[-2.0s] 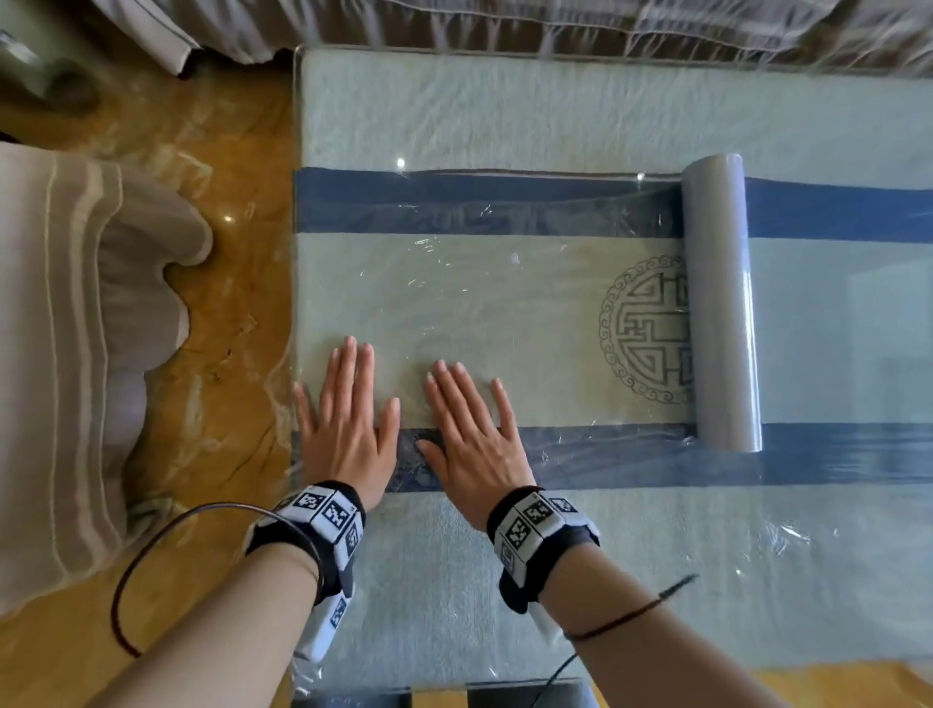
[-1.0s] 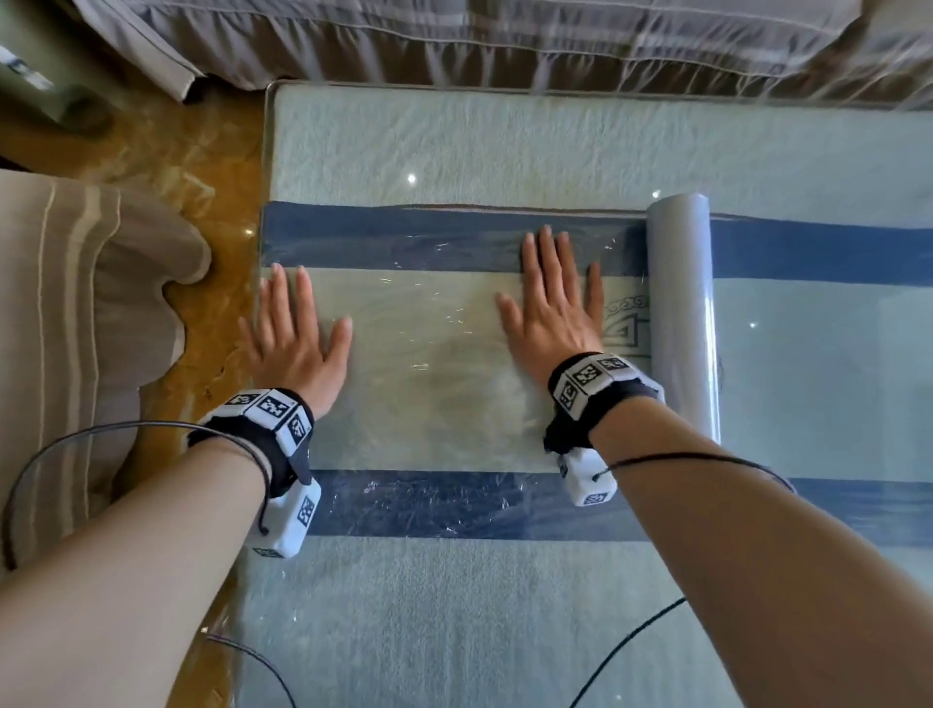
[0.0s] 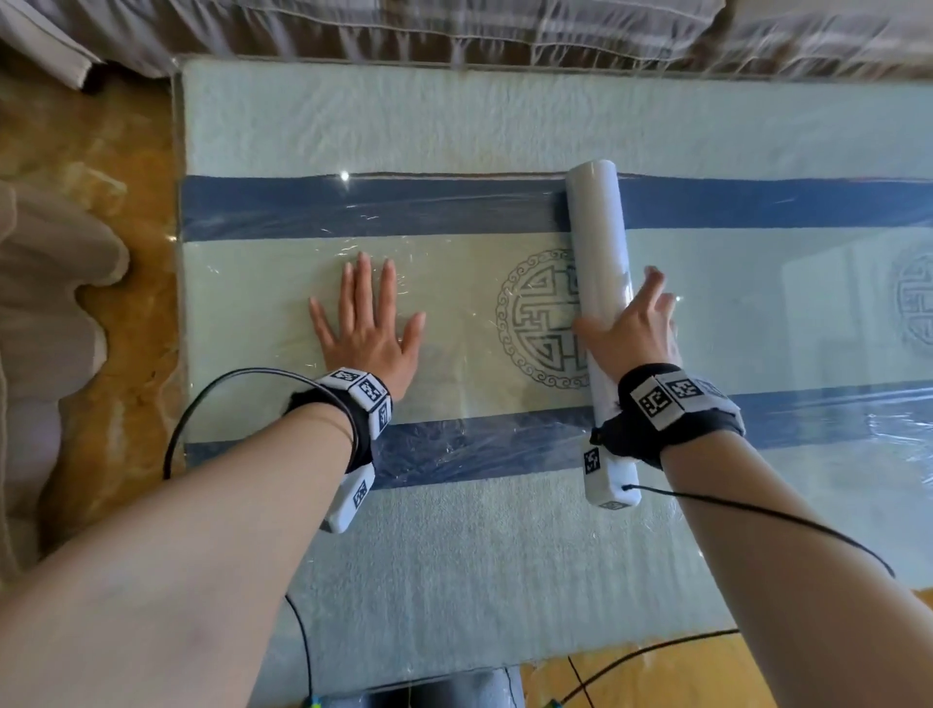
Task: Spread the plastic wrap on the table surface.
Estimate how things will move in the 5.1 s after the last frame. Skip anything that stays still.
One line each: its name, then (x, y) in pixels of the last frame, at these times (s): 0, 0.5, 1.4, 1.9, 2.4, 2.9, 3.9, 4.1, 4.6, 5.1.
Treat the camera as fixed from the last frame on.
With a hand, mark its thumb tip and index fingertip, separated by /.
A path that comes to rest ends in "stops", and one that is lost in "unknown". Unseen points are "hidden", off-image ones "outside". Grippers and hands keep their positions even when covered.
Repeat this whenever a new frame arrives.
roll of clear plastic wrap: (605, 304) (606, 331) (751, 367) (885, 378) outside (894, 384) (723, 344) (757, 325) (774, 332) (807, 312)
left hand: (414, 312)/(382, 262) (381, 339)/(350, 289) (384, 299)/(327, 249) (481, 278)/(439, 225) (492, 266)/(450, 214) (718, 298)/(705, 228) (590, 317)/(566, 263) (596, 287)/(574, 231) (572, 278)/(552, 225) (698, 383)/(683, 327)
right hand: (583, 322)/(637, 274) (576, 327)/(577, 281) (765, 360)/(773, 307) (898, 375)/(915, 328) outside (889, 393)/(913, 336) (720, 367)/(725, 319) (743, 350)/(762, 304) (750, 374)/(765, 310) (761, 389)/(784, 344)

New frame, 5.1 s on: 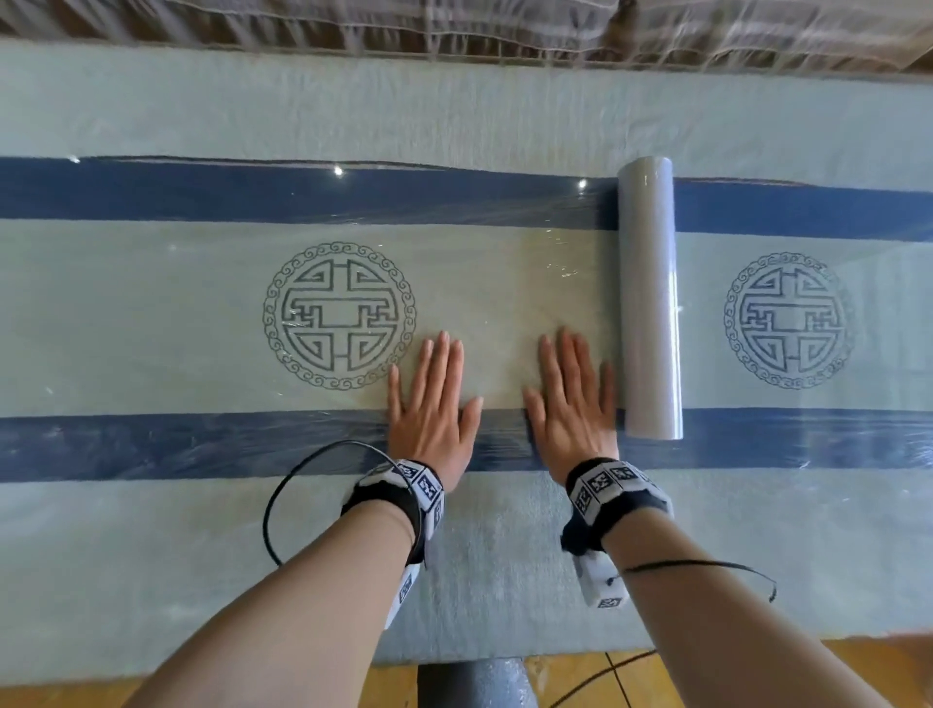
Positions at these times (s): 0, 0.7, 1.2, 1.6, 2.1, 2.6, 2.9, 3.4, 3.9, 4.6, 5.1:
roll of clear plastic wrap: (650, 298) (650, 298) (650, 298) (650, 298) (801, 345) (710, 384) (684, 360) (714, 332) (846, 332) outside outside
left hand: (471, 395)/(449, 344) (608, 441)/(553, 414) (666, 302)/(636, 254) (664, 296)/(629, 248) (687, 401)/(661, 349) (523, 396)/(490, 357) (486, 363)/(455, 325) (488, 336)/(458, 300) (561, 319)/(526, 281) (770, 415)/(725, 380) (840, 324)/(812, 278)
right hand: (537, 388)/(552, 340) (634, 436)/(621, 383) (722, 292)/(749, 235) (751, 279)/(755, 229) (718, 351)/(694, 298) (623, 391)/(627, 348) (616, 378)/(618, 338) (651, 365)/(661, 321) (777, 374)/(781, 317) (818, 400)/(825, 348) (879, 302)/(895, 248)

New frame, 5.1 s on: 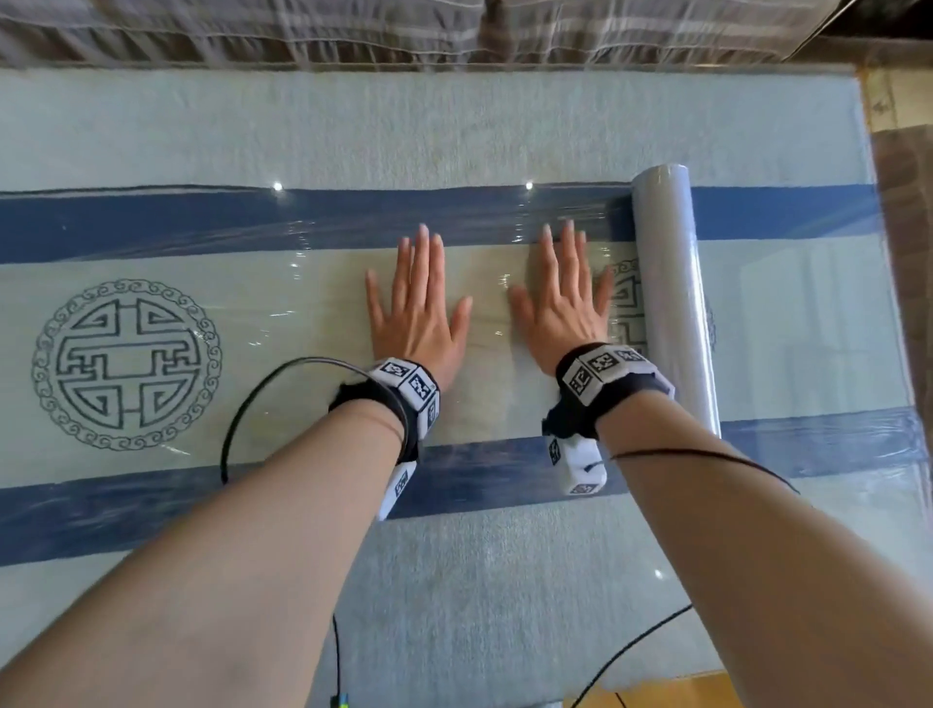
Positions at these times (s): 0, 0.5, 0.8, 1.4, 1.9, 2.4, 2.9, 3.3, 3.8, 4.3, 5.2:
roll of clear plastic wrap: (678, 304) (678, 304) (556, 352) (487, 310) (505, 284) (622, 286) (801, 324) (801, 324) (801, 324) (768, 322) (741, 267)
left hand: (460, 300)/(427, 244) (419, 320)/(388, 266) (490, 389)/(479, 336) (395, 327)/(364, 289) (380, 296)/(351, 257) (428, 281)/(401, 241) (529, 366)/(520, 318) (555, 362)/(529, 317) (598, 308)/(579, 259) (635, 332)/(627, 286) (636, 315)/(641, 269)
right hand: (520, 285)/(552, 231) (523, 321)/(523, 266) (513, 367)/(517, 315) (471, 340)/(480, 289) (488, 328)/(501, 293) (588, 336)/(603, 302) (599, 349)/(602, 305) (594, 366)/(624, 323) (649, 305)/(687, 273) (679, 320)/(681, 274) (647, 287)/(661, 240)

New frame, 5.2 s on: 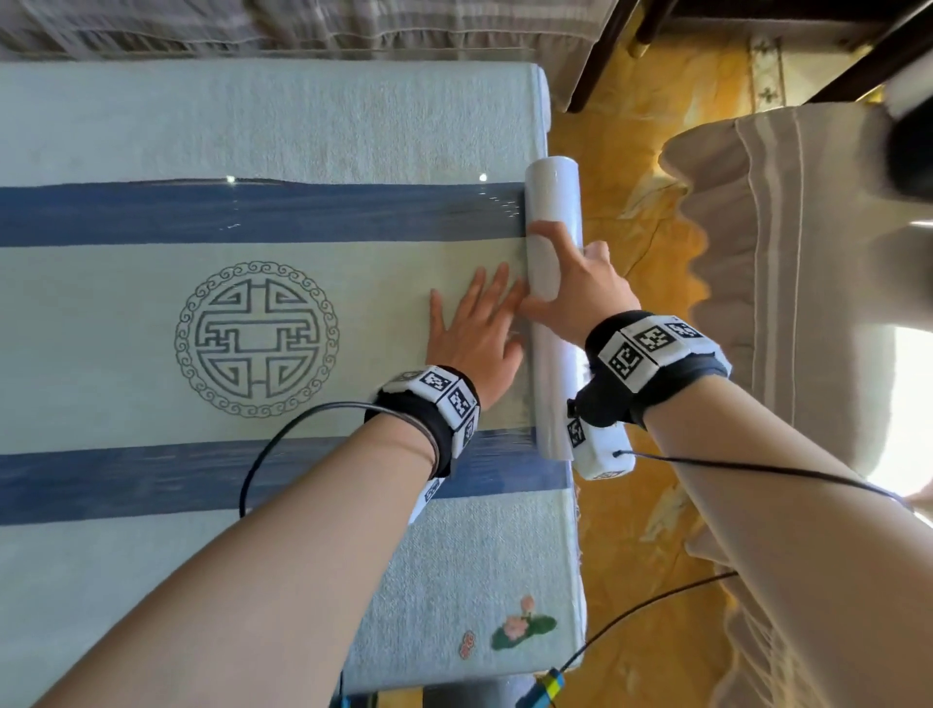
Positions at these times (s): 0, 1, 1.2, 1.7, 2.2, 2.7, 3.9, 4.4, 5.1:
roll of clear plastic wrap: (557, 308) (548, 340) (607, 357) (622, 369) (535, 393) (533, 459) (434, 284) outside hidden
left hand: (517, 331)/(516, 270) (497, 321)/(492, 256) (540, 297)/(536, 240) (551, 299)/(548, 230) (453, 317)/(436, 236) (416, 363)/(397, 280) (369, 697)/(352, 599) (298, 695)/(304, 620) unknown
right hand: (522, 296)/(532, 230) (498, 226)/(555, 241) (572, 234)/(620, 248) (567, 233)/(634, 231) (463, 270)/(548, 229) (512, 292)/(559, 298) outside outside unknown

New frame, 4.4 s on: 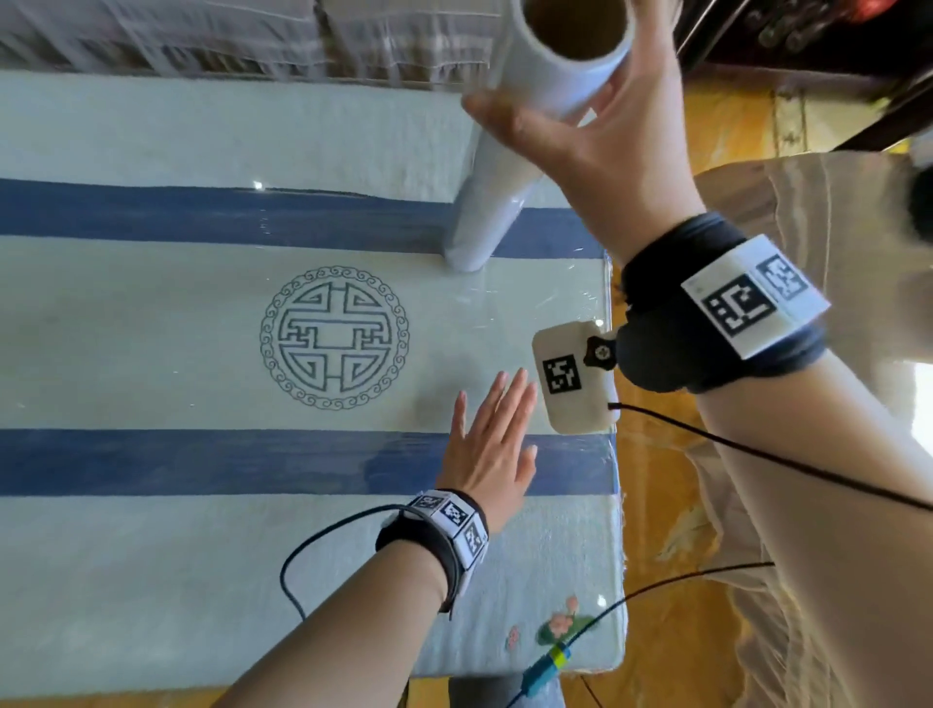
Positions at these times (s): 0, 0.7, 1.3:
left hand: (529, 444)/(524, 398) (483, 559)/(429, 429) unknown

